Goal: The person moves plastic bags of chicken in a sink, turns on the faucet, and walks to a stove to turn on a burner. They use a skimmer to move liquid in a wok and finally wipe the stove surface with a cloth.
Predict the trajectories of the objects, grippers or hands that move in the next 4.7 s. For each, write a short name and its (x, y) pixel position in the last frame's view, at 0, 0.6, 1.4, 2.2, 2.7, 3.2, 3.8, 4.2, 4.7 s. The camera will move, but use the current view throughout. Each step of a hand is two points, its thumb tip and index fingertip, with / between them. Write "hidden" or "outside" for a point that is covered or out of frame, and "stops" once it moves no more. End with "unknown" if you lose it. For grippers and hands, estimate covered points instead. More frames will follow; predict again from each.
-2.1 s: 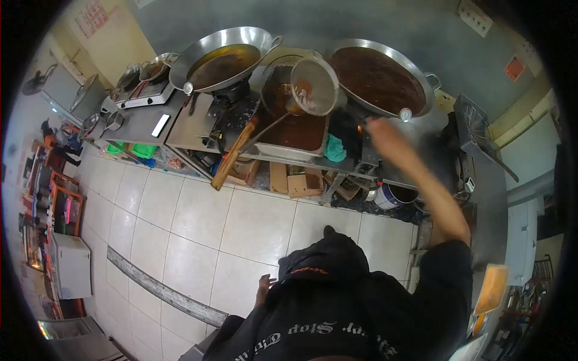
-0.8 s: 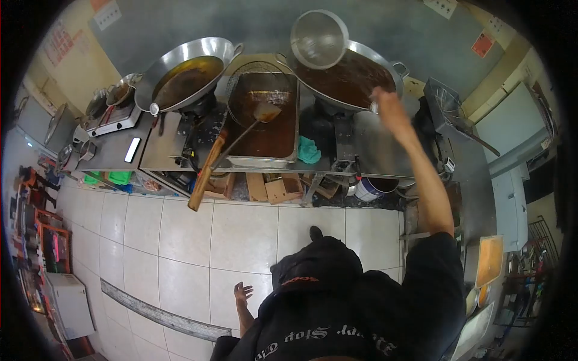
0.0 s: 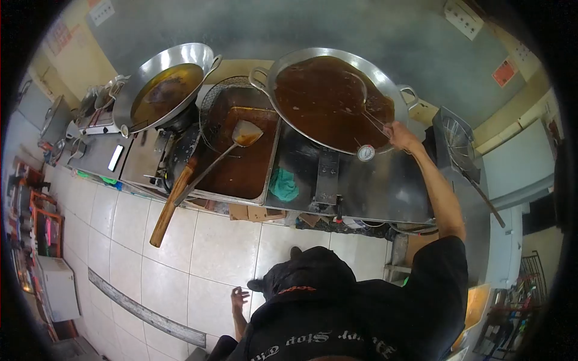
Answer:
round metal mesh skimmer: (356, 99) (332, 120) (240, 150) (244, 148) stops
teal green cloth: (284, 185) (284, 185) (284, 185) (279, 196) (370, 285) (403, 194) (412, 172) (396, 151) (360, 131)
left hand: (239, 286)/(239, 285) (235, 306)/(236, 305) (217, 314)/(221, 312) (225, 295)/(224, 287) (347, 275)/(356, 268) (376, 244)/(377, 228) (329, 289)/(327, 282) (323, 285)/(320, 278) (315, 285)/(311, 279)
right hand: (388, 128)/(389, 129) (393, 144)/(389, 146) (274, 196)/(274, 202) (286, 210)/(289, 204) (395, 273)/(396, 268) (399, 191)/(410, 185) (406, 169)/(412, 160) (387, 152)/(395, 140) (361, 137)/(360, 125)

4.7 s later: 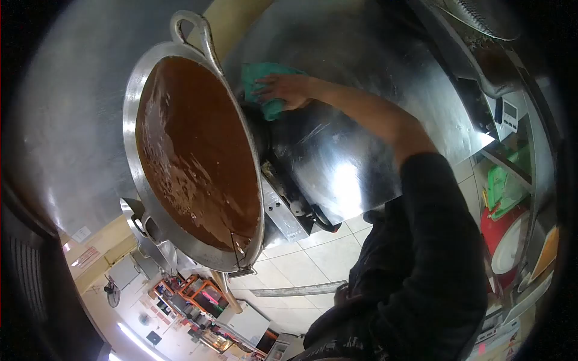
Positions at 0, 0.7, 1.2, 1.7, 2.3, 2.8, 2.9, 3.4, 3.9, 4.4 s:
teal green cloth: (269, 88) (265, 101) (298, 152) (296, 176) (299, 257) (272, 213) (267, 205) (250, 176) (290, 262) (265, 240)
left hand: (348, 287)/(345, 280) (347, 287)/(344, 279) (331, 285)/(331, 278) (360, 303)/(359, 299) (350, 293)/(351, 291) (318, 304)/(320, 301) (321, 305)/(324, 302) (306, 303)/(309, 301) (296, 290)/(298, 286) (280, 282)/(280, 277)
right hand: (277, 98)/(258, 88) (280, 108)/(264, 111) (306, 170)/(290, 164) (306, 181)/(290, 180) (297, 270)/(293, 261) (234, 199)/(220, 195) (222, 187)/(209, 184) (250, 190)/(243, 181) (283, 265)/(281, 259) (297, 258)/(301, 251)

